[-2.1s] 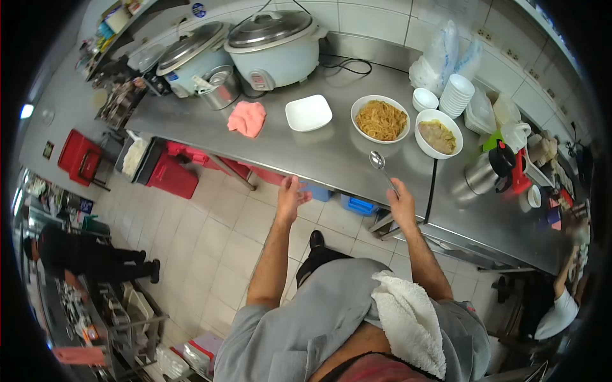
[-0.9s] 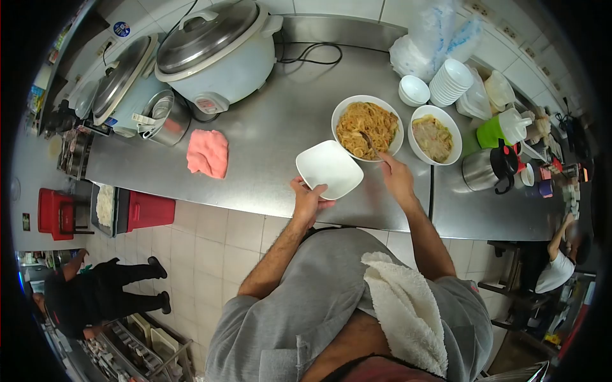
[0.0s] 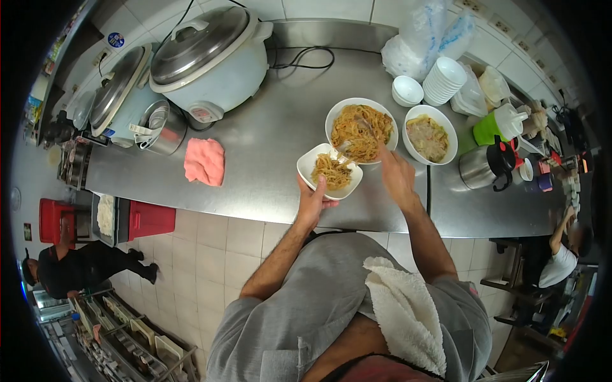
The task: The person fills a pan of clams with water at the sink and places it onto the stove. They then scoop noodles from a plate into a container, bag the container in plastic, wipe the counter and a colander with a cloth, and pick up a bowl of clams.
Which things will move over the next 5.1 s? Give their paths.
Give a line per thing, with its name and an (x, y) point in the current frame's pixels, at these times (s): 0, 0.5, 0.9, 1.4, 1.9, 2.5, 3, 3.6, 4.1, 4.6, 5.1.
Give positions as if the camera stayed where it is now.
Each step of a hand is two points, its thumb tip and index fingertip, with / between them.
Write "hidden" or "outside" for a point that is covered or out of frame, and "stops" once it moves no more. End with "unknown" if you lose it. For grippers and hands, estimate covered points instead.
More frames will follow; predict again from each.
metal spoon: (373, 134) (365, 140) (370, 157) (379, 146) (362, 160) (377, 150) (364, 162) (357, 146) (363, 159) (375, 158) (366, 138)
right hand: (386, 163)/(381, 146) (381, 163)/(373, 147) (377, 168)/(373, 157) (394, 177)/(387, 161) (375, 172)/(373, 161) (391, 181)/(385, 164) (373, 180)/(372, 170) (373, 166)/(364, 150) (374, 171)/(371, 161) (385, 177)/(383, 166) (378, 159)/(375, 148)

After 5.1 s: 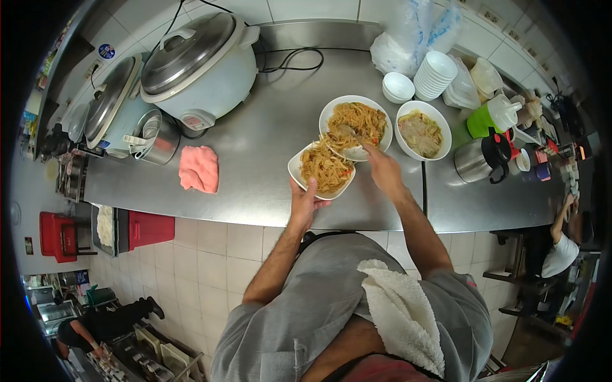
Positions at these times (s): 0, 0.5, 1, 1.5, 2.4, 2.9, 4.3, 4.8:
metal spoon: (357, 138) (350, 162) (344, 167) (342, 163) (345, 165) (361, 144) (360, 138) (360, 138)
clear plastic bag: hidden hidden hidden hidden hidden hidden outside (268, 144)
left hand: (313, 177)/(306, 171) (310, 177)/(305, 170) (309, 179)/(304, 172) (306, 181)/(303, 173) (294, 181)/(294, 172) (281, 188)/(263, 181) (349, 128)/(304, 102) (251, 188)/(219, 189)
right hand: (370, 157)/(367, 147) (366, 185)/(360, 173) (362, 184)/(356, 172) (364, 185)/(358, 172) (365, 182)/(358, 170) (388, 145)/(393, 136) unknown

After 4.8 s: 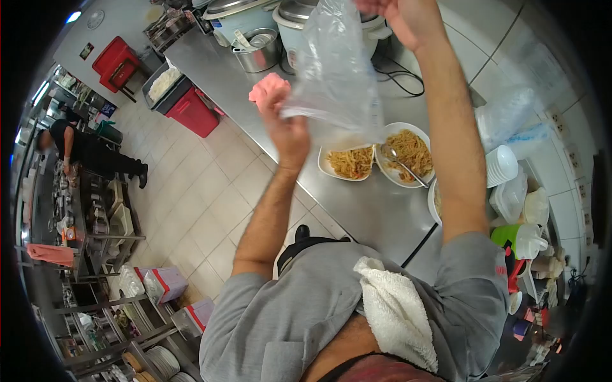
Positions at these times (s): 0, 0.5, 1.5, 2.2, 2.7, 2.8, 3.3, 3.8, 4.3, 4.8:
square white bowl: (346, 158) (346, 158) (322, 176) (323, 159) (294, 150) (277, 163) (197, 334) outside outside outside
clear plastic bag: (335, 81) (252, 123) (299, 128) (321, 134) (292, 153) (277, 167) (196, 326) outside outside outside
left hand: (301, 108)/(281, 91) (234, 106)/(229, 99) (326, 134)/(325, 127) (293, 182)/(292, 164) (312, 232)/(309, 225) (309, 267)/(310, 254) (206, 348)/(204, 334) outside outside outside
right hand: outside (329, 168)/(325, 173) (331, 203)/(330, 195) (324, 188)/(324, 181) (309, 178)/(304, 172) (300, 190)/(295, 187) (218, 334)/(212, 332) outside outside outside

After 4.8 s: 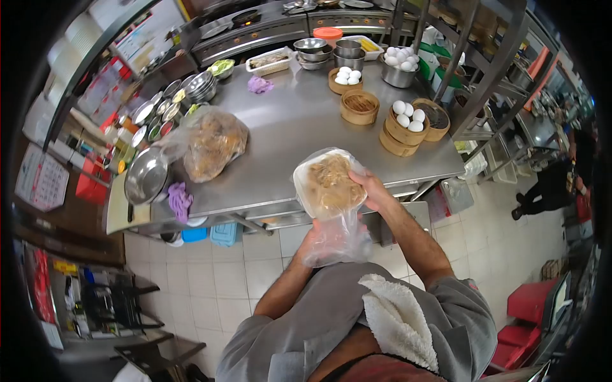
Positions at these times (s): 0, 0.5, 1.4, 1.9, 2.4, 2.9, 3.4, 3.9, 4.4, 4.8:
square white bowl: (330, 184) (326, 133) (324, 141) (352, 130) (358, 117) stops
clear plastic bag: (332, 199) (326, 135) (325, 142) (354, 129) (358, 119) stops
large plastic bag of fried food: (211, 143) (211, 143) (211, 143) (211, 143) (211, 143) (211, 142) (208, 141) (210, 141) (203, 136) (199, 137)
light purple cloth: (260, 85) (260, 85) (260, 85) (260, 85) (260, 85) (260, 85) (260, 85) (252, 83) (243, 157) (248, 156)
empty bamboo steamer: (360, 106) (360, 106) (360, 106) (384, 90) (390, 92) stops
left hand: (314, 219)/(341, 215) (301, 141)/(295, 133) (309, 144)/(311, 140) (334, 122)/(330, 121) (235, 126)/(222, 124) (200, 143)/(184, 145) (213, 145)/(187, 141) (220, 149)/(202, 136) (207, 149)/(193, 142) (187, 193)/(178, 192)
right hand: (350, 173)/(343, 168) (335, 130)/(332, 125) (354, 121)/(360, 115) (369, 92)/(380, 87) (339, 130)/(340, 122) (258, 160)/(254, 150) (229, 133)/(228, 130) (250, 92)/(251, 82) (255, 161)/(250, 150) (251, 170)/(244, 150)

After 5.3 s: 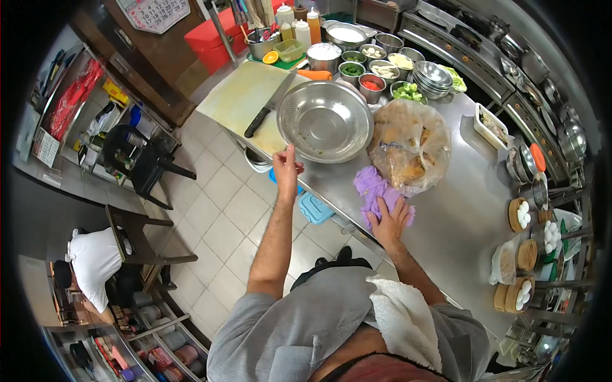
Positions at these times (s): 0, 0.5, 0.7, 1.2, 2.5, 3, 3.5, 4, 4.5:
light purple cloth: (387, 207) (384, 199) (380, 198) (386, 143) (355, 132) (400, 194) (432, 239) (462, 229) (462, 229)
darker purple cloth: (369, 182) (369, 182) (369, 182) (369, 182) (369, 182) (390, 216) (420, 253) (448, 258) (448, 258)
steel colander: (325, 121) (319, 118) (311, 96) (324, 98) (315, 73) (328, 127) stops
left hand: (290, 145)/(290, 155) (280, 121)/(283, 127) (272, 106)/(273, 108) (279, 94)/(283, 96) (281, 83)/(270, 92) (289, 118)/(286, 117) (276, 107)/(267, 103) (369, 145)/(356, 132) (402, 166)/(397, 151)
right hand: (370, 216)/(381, 198) (367, 199)/(373, 175) (361, 187)/(365, 161) (388, 113)/(406, 103) (351, 124)/(342, 111) (401, 193)/(408, 176) (424, 234)/(439, 228) (486, 208)/(496, 207) (520, 204)/(520, 204)

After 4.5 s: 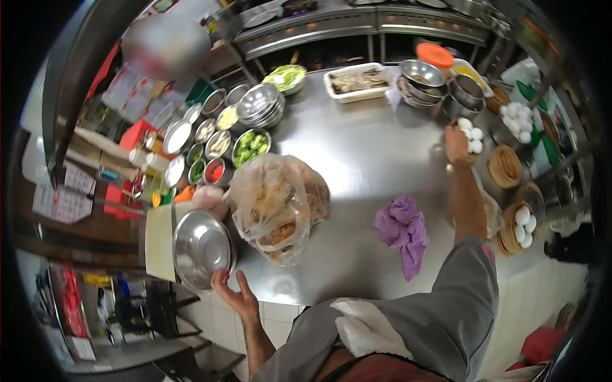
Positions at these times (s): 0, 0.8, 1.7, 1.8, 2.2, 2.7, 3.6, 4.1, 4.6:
light purple cloth: (395, 223) (399, 200) (370, 167) (378, 194) (288, 283) (234, 290) (225, 298) (225, 298) hidden
darker purple cloth: (412, 246) (414, 230) (383, 183) (392, 211) (320, 284) hidden hidden hidden hidden
left hand: (238, 274)/(223, 269) (260, 300)/(247, 295) (262, 315)/(248, 307) (259, 319)/(245, 312) (237, 342)/(230, 334) (206, 353)/(199, 349) (193, 333)/(194, 334) (134, 282)/(136, 282) (140, 274)/(142, 276)
right hand: (450, 133)/(450, 132) (380, 201)/(388, 180) (360, 172)/(368, 157) (369, 204)/(382, 190) (277, 299)/(282, 287) (227, 301)/(223, 292) (136, 276)/(135, 274) (117, 250)/(116, 247) (100, 201)/(97, 198)

